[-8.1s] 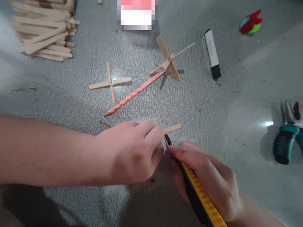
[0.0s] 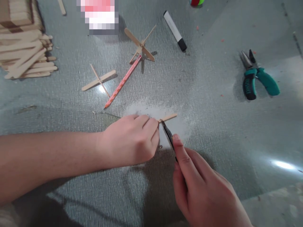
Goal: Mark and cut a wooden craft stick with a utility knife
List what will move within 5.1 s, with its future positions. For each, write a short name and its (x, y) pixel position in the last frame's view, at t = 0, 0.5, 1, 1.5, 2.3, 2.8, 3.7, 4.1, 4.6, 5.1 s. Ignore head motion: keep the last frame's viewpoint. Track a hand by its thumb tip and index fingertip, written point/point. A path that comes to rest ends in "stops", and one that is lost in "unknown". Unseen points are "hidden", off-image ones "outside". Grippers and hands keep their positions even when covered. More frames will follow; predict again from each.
yellow and black utility knife: (173, 145) (171, 137) (174, 136) (174, 135) (175, 135) (174, 140) (165, 127) (163, 125) (164, 124) (182, 143)
notched wooden craft stick: (161, 120) (161, 118) (162, 117) (162, 116) (161, 117) (162, 118) (161, 114) stops
left hand: (153, 127)/(145, 133) (155, 128)/(145, 135) (153, 128)/(144, 135) (151, 127)/(144, 134) (151, 128)/(146, 130) (149, 123)/(143, 132) (139, 120)/(136, 125) (139, 123)/(136, 126) (140, 122)/(136, 125) (141, 120)/(136, 124)
right hand: (180, 165)/(179, 132) (176, 157)/(176, 129) (182, 153)/(178, 125) (177, 151)/(183, 126) (182, 152)/(173, 127) (181, 150)/(170, 124) (181, 155)/(162, 122) (177, 153)/(160, 124) (180, 151)/(161, 122) (179, 152)/(159, 121)

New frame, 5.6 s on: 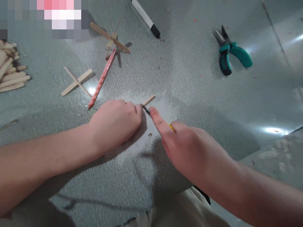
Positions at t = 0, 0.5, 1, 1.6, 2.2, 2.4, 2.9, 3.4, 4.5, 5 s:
yellow and black utility knife: (170, 127) (170, 124) (163, 126) (167, 125) (151, 113) (152, 117) (176, 98) (196, 109) (178, 146) (166, 150)
notched wooden craft stick: (144, 105) (144, 103) (141, 104) (143, 104) (145, 102) (144, 103) (145, 110) stops
left hand: (128, 117)/(125, 120) (126, 116)/(125, 119) (127, 116)/(124, 117) (123, 117)/(124, 119) (131, 118)/(128, 120) (126, 116)/(126, 121) (130, 116)/(129, 122) (142, 117)/(137, 125) (140, 121)/(139, 122) (140, 117)/(139, 117)
right hand: (170, 136)/(146, 112) (168, 135)/(146, 111) (165, 135)/(144, 110) (167, 135)/(145, 110) (171, 133)/(147, 109) (165, 135)/(148, 112) (170, 106)/(161, 77) (188, 95)/(165, 80) (164, 135)/(162, 143) (154, 137)/(150, 142)

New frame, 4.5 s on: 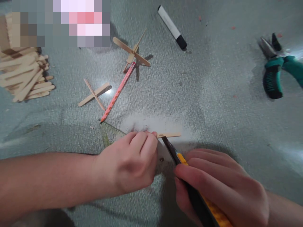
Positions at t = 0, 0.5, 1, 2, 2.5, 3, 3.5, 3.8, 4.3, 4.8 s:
yellow and black utility knife: (199, 197) (181, 192) (234, 162) (233, 141) (219, 158) (194, 149) (180, 151) (178, 149) (176, 149) (162, 123)
notched wooden craft stick: (161, 136) (161, 134) (166, 128) (169, 128) (155, 110) stops
left hand: (153, 150)/(151, 144) (153, 145)/(152, 140) (156, 130)/(159, 130) (157, 130)/(160, 133) (143, 108)/(136, 120) (146, 121)/(144, 123) (148, 124)/(144, 126) (147, 123)/(145, 125) (147, 122)/(145, 124) (145, 115)/(140, 126)
right hand: (180, 172)/(177, 184) (167, 171)/(161, 173) (188, 138)/(196, 125) (188, 120)/(203, 107) (202, 135)/(185, 117) (185, 149)/(169, 125) (177, 151)/(162, 118) (176, 150)/(160, 117) (177, 151)/(163, 115) (175, 152)/(159, 120)

